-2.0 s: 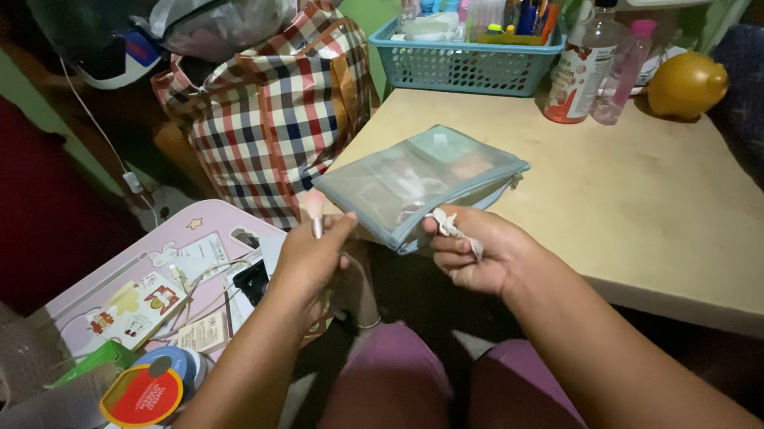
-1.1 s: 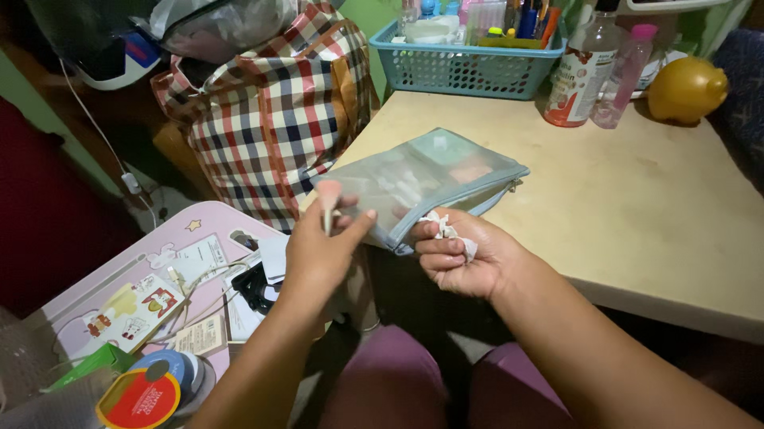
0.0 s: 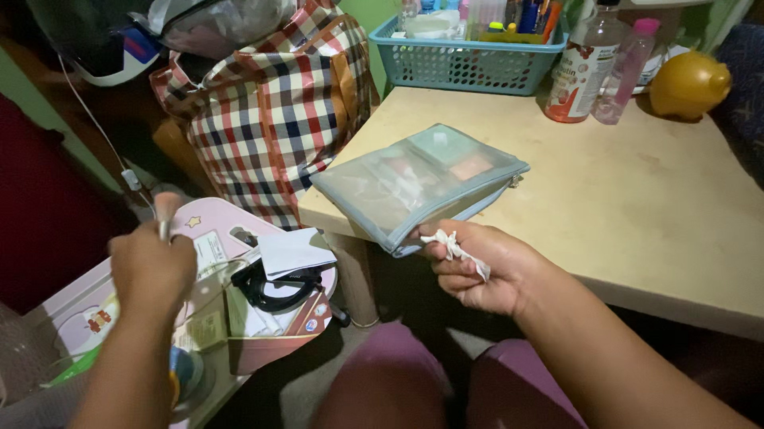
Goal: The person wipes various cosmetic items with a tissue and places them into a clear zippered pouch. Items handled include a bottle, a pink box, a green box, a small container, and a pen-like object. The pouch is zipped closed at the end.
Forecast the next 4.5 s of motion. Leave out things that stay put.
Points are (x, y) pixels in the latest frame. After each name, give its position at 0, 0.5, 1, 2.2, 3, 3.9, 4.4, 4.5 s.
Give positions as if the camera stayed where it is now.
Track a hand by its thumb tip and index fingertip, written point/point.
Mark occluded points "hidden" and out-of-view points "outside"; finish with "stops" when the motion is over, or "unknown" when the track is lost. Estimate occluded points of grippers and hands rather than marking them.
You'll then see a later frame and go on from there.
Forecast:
clear mesh zippered pouch: (418, 185) (420, 180) (416, 178) (421, 169) (425, 177) stops
crumpled white tissue: (455, 249) (421, 263) (536, 221) hidden (463, 242) (424, 261) (571, 253) (599, 247)
makeup brush with pink bristles: (165, 220) (300, 217) (447, 213) hidden hidden hidden hidden hidden
thin black cosmetic pencil: hidden hidden hidden hidden (314, 268) (340, 210) (445, 211) (474, 222)
left hand: (184, 233)/(167, 232) (313, 243)/(319, 242) (425, 251)/(398, 229) (417, 205)/(403, 196) (319, 294)/(315, 264) (279, 179)/(289, 183) (393, 209)/(390, 203) (418, 239)/(400, 208)
right hand: (430, 231)/(414, 236) (376, 224)/(376, 230) (482, 177)/(489, 205) (418, 202)/(422, 192) (431, 226)/(438, 237) (379, 208)/(376, 231) (496, 213)/(505, 241) (523, 216)/(527, 232)

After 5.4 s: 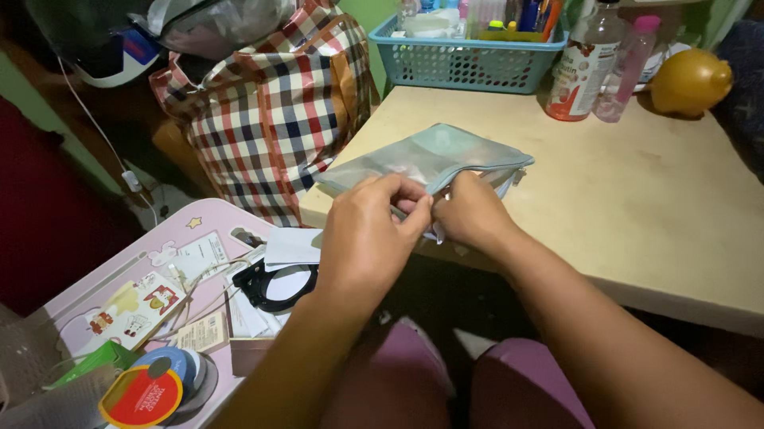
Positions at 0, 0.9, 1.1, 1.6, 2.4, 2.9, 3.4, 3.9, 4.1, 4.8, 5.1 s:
clear mesh zippered pouch: (427, 163) (424, 180) stops
crumpled white tissue: hidden (501, 272) (493, 271) (477, 282) (366, 196) (377, 218) (386, 236) (446, 241) (471, 242) (565, 249) (652, 237)
black and white pen-like tube: hidden hidden hidden hidden (338, 242) (331, 211) (286, 193) (369, 213) (410, 222) (457, 201) (533, 190)
white paper slip: (294, 245) (297, 244) (396, 282) stops
left hand: (428, 199)/(418, 195) (305, 279)/(300, 282) (274, 316)/(258, 308) (277, 324)/(232, 315) (302, 219)/(306, 236) (309, 185)/(318, 197) (282, 165)/(309, 173) (410, 214)/(408, 232) (410, 204)/(405, 237) (412, 182)/(402, 227) (433, 215)/(403, 203)
right hand: (430, 203)/(442, 201) (423, 251)/(468, 261) (411, 252)/(449, 268) (402, 258)/(440, 275) (336, 171)/(333, 170) (352, 208)/(363, 244) (361, 208)/(367, 214) (380, 143)/(392, 182) (396, 138)/(415, 198) (501, 166)/(507, 207) (586, 151)/(598, 197)

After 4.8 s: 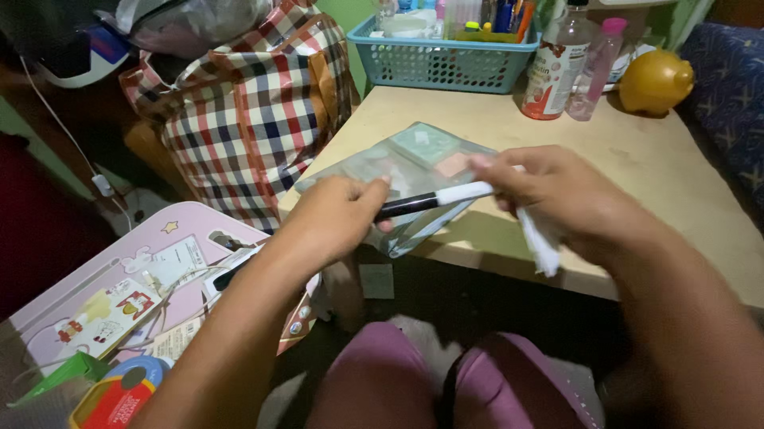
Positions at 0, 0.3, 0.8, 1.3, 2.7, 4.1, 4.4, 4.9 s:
clear mesh zippered pouch: (412, 173) (412, 173) (418, 163) (410, 161) (440, 163) stops
crumpled white tissue: (541, 244) (622, 231) (546, 263) (437, 263) (510, 264) (469, 231) (449, 193) (302, 145)
black and white pen-like tube: (434, 199) (509, 186) (461, 203) hidden (350, 204) stops
small pale pink box: (175, 342) (175, 342) (175, 342) (175, 342) hidden hidden (177, 282) (291, 166)
left hand: (391, 181)/(382, 226) (412, 213)/(382, 203) (414, 198)/(404, 191) (415, 208)/(406, 202) (240, 303)/(213, 292) (198, 307)/(166, 291) (167, 261)/(172, 267) (269, 157)/(297, 150)
right hand: (477, 164)/(485, 204) (559, 148)/(572, 193) (507, 195)/(504, 221) (397, 217)/(393, 213) (419, 253)/(443, 255) (442, 171)/(434, 179) (429, 157)/(409, 152) (302, 140)/(319, 127)

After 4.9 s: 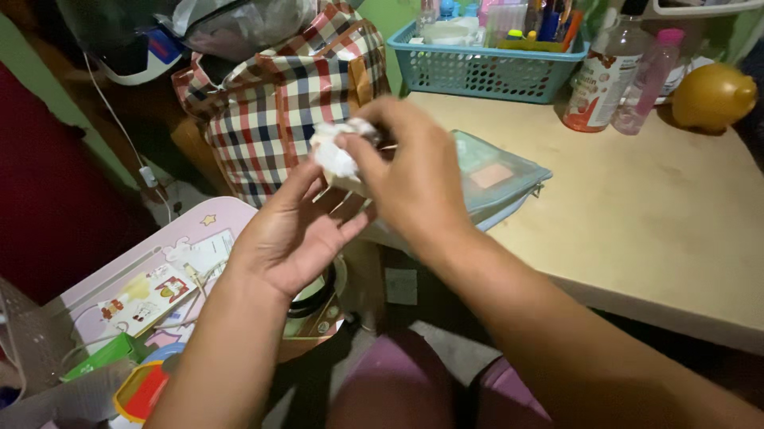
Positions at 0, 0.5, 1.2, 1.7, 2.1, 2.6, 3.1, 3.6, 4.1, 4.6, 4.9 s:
clear mesh zippered pouch: (489, 176) (489, 176) (489, 176) (489, 176) (489, 176) (489, 176) (489, 176) (479, 169) (479, 156) (458, 160) (451, 161)
crumpled white tissue: (344, 149) (334, 179) (374, 164) (361, 163) (358, 188) (451, 166) (508, 205) (568, 232) (477, 200) (491, 208) (502, 214)
small pale pink box: (334, 169) (321, 167) (340, 166) (358, 196) (360, 207) (388, 184) (469, 172) (523, 213) hidden hidden hidden
left hand: (311, 159)/(336, 153) (304, 154)/(332, 160) (315, 162)/(339, 179) (339, 184)/(350, 186) (342, 193)/(361, 199) (352, 176)/(370, 182) (445, 175)/(427, 166) (457, 204)/(453, 191) (466, 179)/(457, 167) (461, 188)/(452, 177) (458, 195)/(448, 181)
right hand: (344, 144)/(361, 132) (350, 177)/(340, 158) (361, 181)/(361, 160) (370, 171)/(370, 156) (364, 189)/(360, 189) (461, 150)/(441, 144) (491, 173)/(479, 185) (543, 201)/(535, 220) (471, 184)/(464, 179) (442, 156)/(433, 161) (446, 175)/(436, 174)

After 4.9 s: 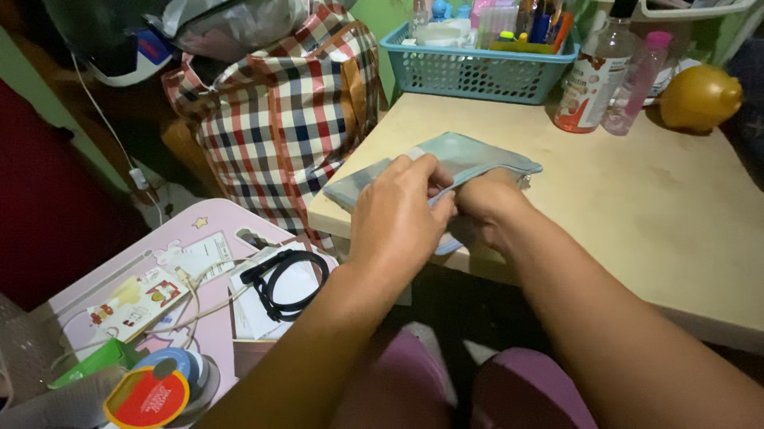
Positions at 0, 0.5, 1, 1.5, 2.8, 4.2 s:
clear mesh zippered pouch: (444, 163) (438, 183) stops
crumpled white tissue: (495, 215) (517, 227) (425, 251) (417, 263) (406, 272) (306, 201)
green box: (98, 361) (98, 361) (98, 361) (98, 361) (122, 316) (333, 266)
coiled black cable: (290, 284) (290, 284) (289, 284) (278, 273) (260, 276) (260, 276)
left hand: (451, 196)/(441, 182) (346, 230)/(350, 227) (302, 317)/(291, 302) (283, 299)/(273, 296) (107, 336)/(95, 308) (312, 209)/(355, 205)
right hand: (439, 176)/(429, 175) (465, 207)/(480, 225) (377, 226)/(399, 249) (379, 238)/(400, 260) (369, 244)/(380, 269) (293, 212)/(308, 188)

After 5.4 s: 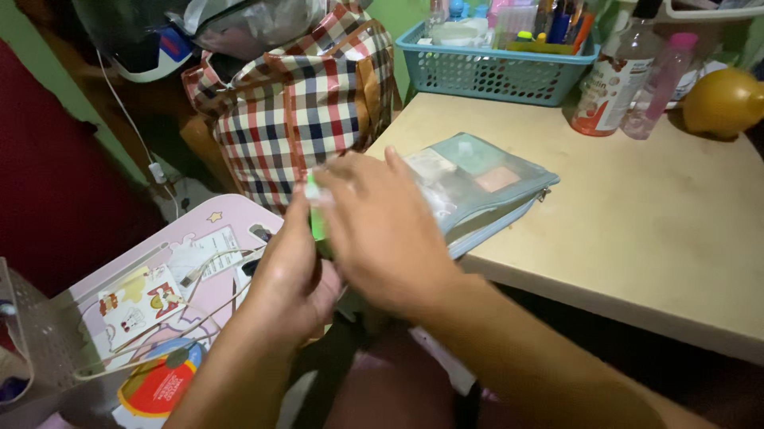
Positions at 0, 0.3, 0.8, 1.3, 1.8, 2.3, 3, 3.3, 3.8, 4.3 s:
clear mesh zippered pouch: (472, 187) (472, 187) (472, 187) (472, 187) (452, 181) (452, 171) (443, 174) (440, 177) (434, 178) (434, 191)
crumpled white tissue: (314, 191) (298, 175) (349, 165) (448, 171) (545, 236) (511, 215) hidden hidden hidden (431, 272)
green box: (316, 214) (359, 161) (346, 217) (439, 229) (512, 251) (473, 213) (397, 179) (387, 176) stops
left hand: (300, 186)/(346, 192) (298, 184)/(359, 166) (336, 172)/(400, 183) (384, 180)/(454, 238) (442, 241)/(422, 219) (433, 216)/(421, 204) (430, 224)/(421, 215) (423, 224)/(413, 216) (411, 231)/(402, 223) (288, 353)/(256, 353)
right hand: (325, 195)/(332, 179) (290, 211)/(305, 151) (342, 165)/(345, 125) (442, 174)/(429, 204) (521, 212)/(511, 246) (503, 190)/(487, 209) (439, 191)/(428, 184) (430, 179)/(412, 177) (410, 194)/(403, 191) (408, 284)/(427, 302)

